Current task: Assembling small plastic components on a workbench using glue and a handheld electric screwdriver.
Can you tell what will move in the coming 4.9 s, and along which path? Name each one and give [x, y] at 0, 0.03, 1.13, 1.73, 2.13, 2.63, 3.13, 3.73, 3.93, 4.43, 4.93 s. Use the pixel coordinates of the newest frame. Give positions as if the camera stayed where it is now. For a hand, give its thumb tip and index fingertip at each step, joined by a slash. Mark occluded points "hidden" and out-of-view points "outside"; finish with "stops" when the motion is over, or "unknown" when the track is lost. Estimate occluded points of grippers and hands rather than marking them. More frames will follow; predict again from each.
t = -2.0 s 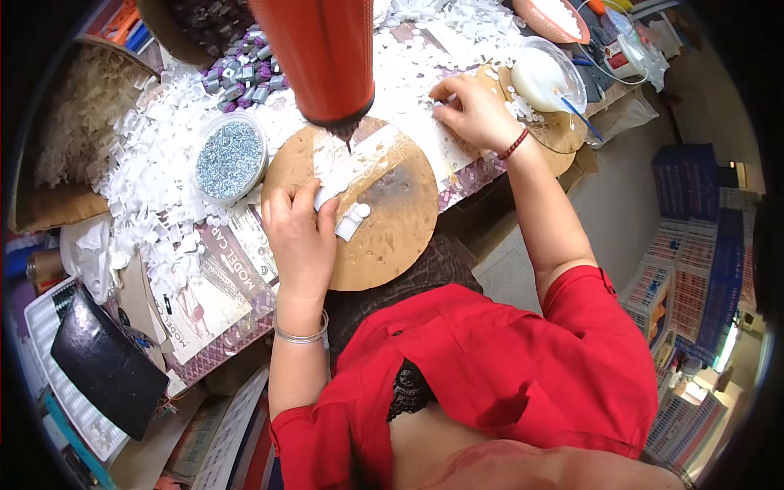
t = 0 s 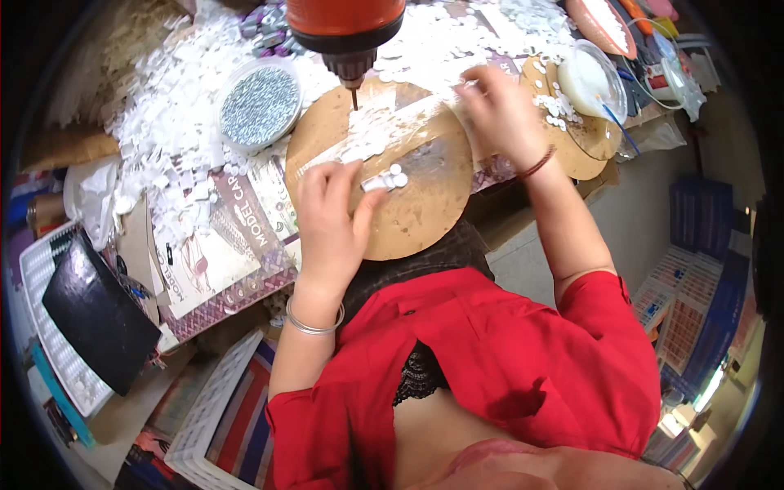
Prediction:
small silver motor with purple cap: hidden hidden hidden hidden hidden hidden hidden hidden hidden [376, 33] [398, 123]
left hand: [378, 189]/[364, 166] [374, 184]/[358, 161] [359, 173]/[342, 148] [354, 187]/[352, 169] [388, 191]/[380, 176] [390, 191]/[371, 175] [359, 170]/[349, 151] [359, 167]/[349, 147] [360, 166]/[359, 155] [353, 169]/[364, 149] [352, 169]/[350, 164]
right hand: [440, 114]/[444, 112] [466, 96]/[470, 94] [480, 54]/[477, 42] [421, 113]/[421, 108] [388, 169]/[403, 165] [397, 177]/[399, 167] [352, 6]/outside [380, 153]/[371, 139] [364, 62]/[353, 50] [392, 31]/[392, 20] [434, 125]/[414, 125]

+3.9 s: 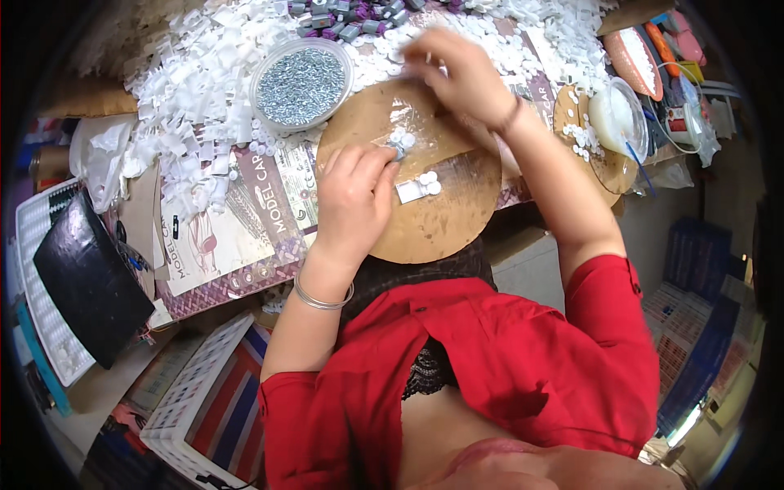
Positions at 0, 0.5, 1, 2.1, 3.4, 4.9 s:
small silver motor with purple cap: [394, 152] [391, 150] [391, 148] [387, 148] [381, 148] [361, 232]
small silver motor with purple cap: hidden [427, 36] [439, 130] [427, 191] [408, 191] [408, 191]
left hand: [391, 166]/[393, 155] [383, 168]/[398, 150] [382, 168]/[382, 162] [397, 204]/[414, 190] [382, 162]/[367, 142] [347, 231]/[343, 216]
right hand: [409, 62]/[401, 49] [440, 36]/[441, 26] [468, 136]/[451, 134] [431, 202]/[429, 182] [394, 149]/[386, 130] [363, 244]/[357, 224]

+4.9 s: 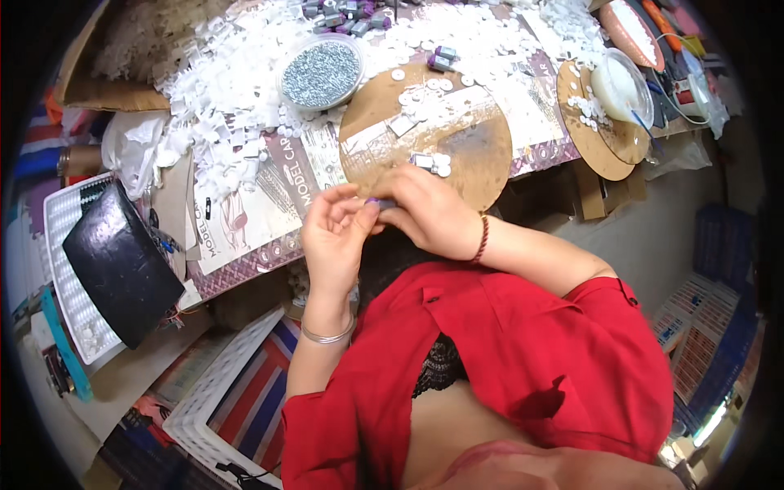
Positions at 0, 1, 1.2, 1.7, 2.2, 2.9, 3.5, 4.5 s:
small silver motor with purple cap: [382, 203] [397, 126] stops
small silver motor with purple cap: [423, 160] [423, 160] [424, 170] [409, 210] [402, 211] [405, 205] hidden hidden
left hand: [370, 204]/[366, 191] [411, 162]/[416, 142] [413, 179]/[419, 160] [398, 218]/[404, 197] [400, 218]/[393, 210] [390, 202]/[387, 190] [392, 219]/[395, 215] [394, 223]/[388, 202]
right hand: [385, 216]/[378, 196] [433, 146]/[432, 127] [438, 185]/[436, 158] [410, 219]/[407, 201] [411, 220]/[408, 209] [417, 215]/[415, 190] [408, 224]/[391, 195] [400, 225]/[394, 213]

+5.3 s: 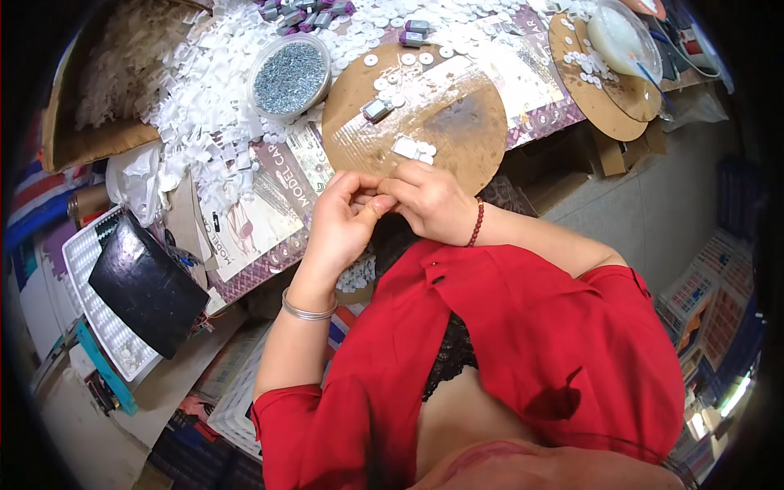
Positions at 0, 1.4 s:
white plastic gear housing: [413, 149] [438, 132]
left hand: [389, 198]/[383, 187] [422, 152]/[421, 140]
right hand: [393, 204]/[382, 191] [446, 141]/[434, 118]

